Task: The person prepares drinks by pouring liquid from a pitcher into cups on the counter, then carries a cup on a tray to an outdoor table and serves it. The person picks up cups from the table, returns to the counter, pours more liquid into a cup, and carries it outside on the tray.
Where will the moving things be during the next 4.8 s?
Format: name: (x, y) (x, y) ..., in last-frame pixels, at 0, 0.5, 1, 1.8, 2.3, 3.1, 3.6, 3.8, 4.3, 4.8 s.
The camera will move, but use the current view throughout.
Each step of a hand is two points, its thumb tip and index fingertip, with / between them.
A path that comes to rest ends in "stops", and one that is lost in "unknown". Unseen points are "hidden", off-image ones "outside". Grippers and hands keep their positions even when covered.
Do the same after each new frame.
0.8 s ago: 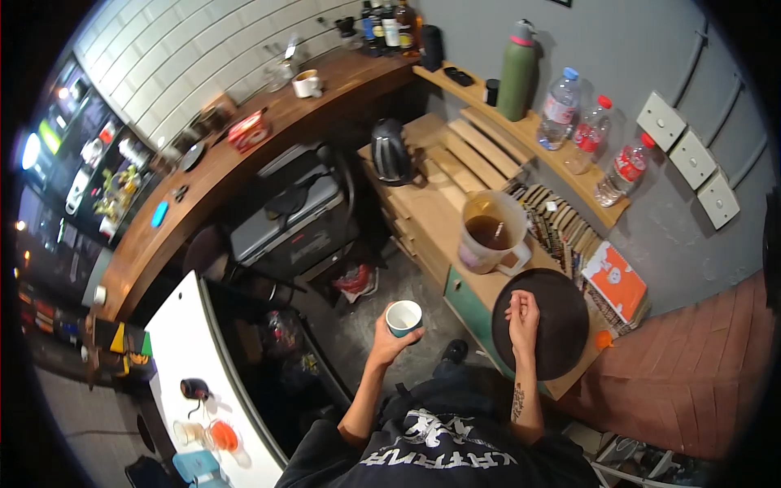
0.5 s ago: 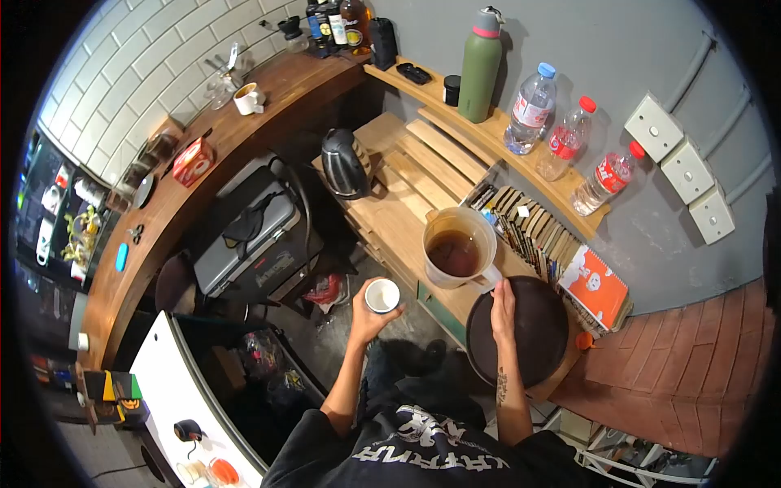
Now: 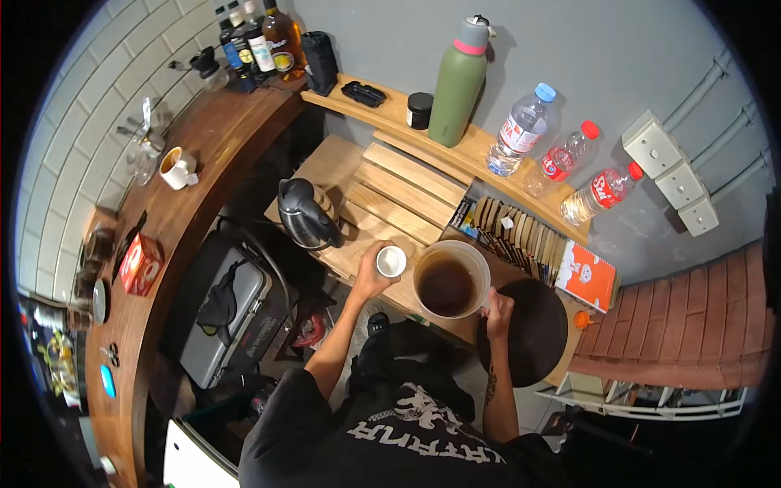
green and white paper cup: (390, 262) (371, 260) (354, 277) (344, 286) (345, 286) (344, 286) (351, 279) (360, 272) (360, 258) (377, 262)
clear plastic pitcher: (450, 282) (415, 268) (391, 274) (366, 277) (365, 277) (361, 274) (384, 270) (410, 266) (448, 277) (462, 285)
left hand: (398, 275)/(394, 248) (378, 266)/(372, 242) (358, 281)/(350, 259) (349, 290)/(341, 271) (349, 291)/(342, 271) (350, 290)/(342, 272) (360, 287)/(354, 265) (367, 286)/(364, 260) (372, 272)/(372, 245) (401, 283)/(403, 252)
right hand: (493, 289)/(483, 304) (449, 268)/(463, 288) (414, 268)/(431, 269) (380, 266)/(403, 280) (382, 266)/(403, 280) (375, 265)/(397, 280) (414, 260)/(431, 273) (448, 261)/(454, 271) (497, 282)/(488, 292) (506, 292)/(499, 302)

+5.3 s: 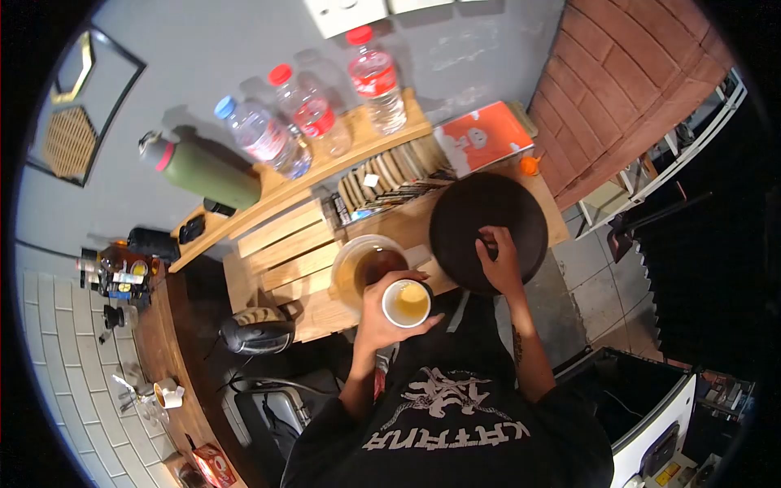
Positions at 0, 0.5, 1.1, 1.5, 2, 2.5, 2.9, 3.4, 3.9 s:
green and white paper cup: (406, 303) (493, 245) (489, 230) (490, 231) (506, 236) (556, 260) (610, 308) (675, 345) (697, 338)
round dark serving tray: (488, 233) (488, 233) (488, 233) (490, 233) (504, 235) (547, 259) (602, 308) (669, 343) (693, 335)
left hand: (436, 316)/(422, 278) (519, 248)/(508, 225) (505, 244)/(478, 207) (462, 256)/(432, 232) (460, 254)/(442, 250) (507, 228)/(494, 230) (592, 255)/(582, 249) (684, 300)/(681, 287) (712, 300)/(709, 292)
right hand: (479, 244)/(483, 231) (543, 242)/(547, 236) (538, 224)/(544, 214) (541, 224)/(544, 213) (561, 223)/(563, 215) (606, 278)/(608, 276) (634, 351)/(634, 353) (676, 387)/(672, 385) (690, 379)/(683, 382)

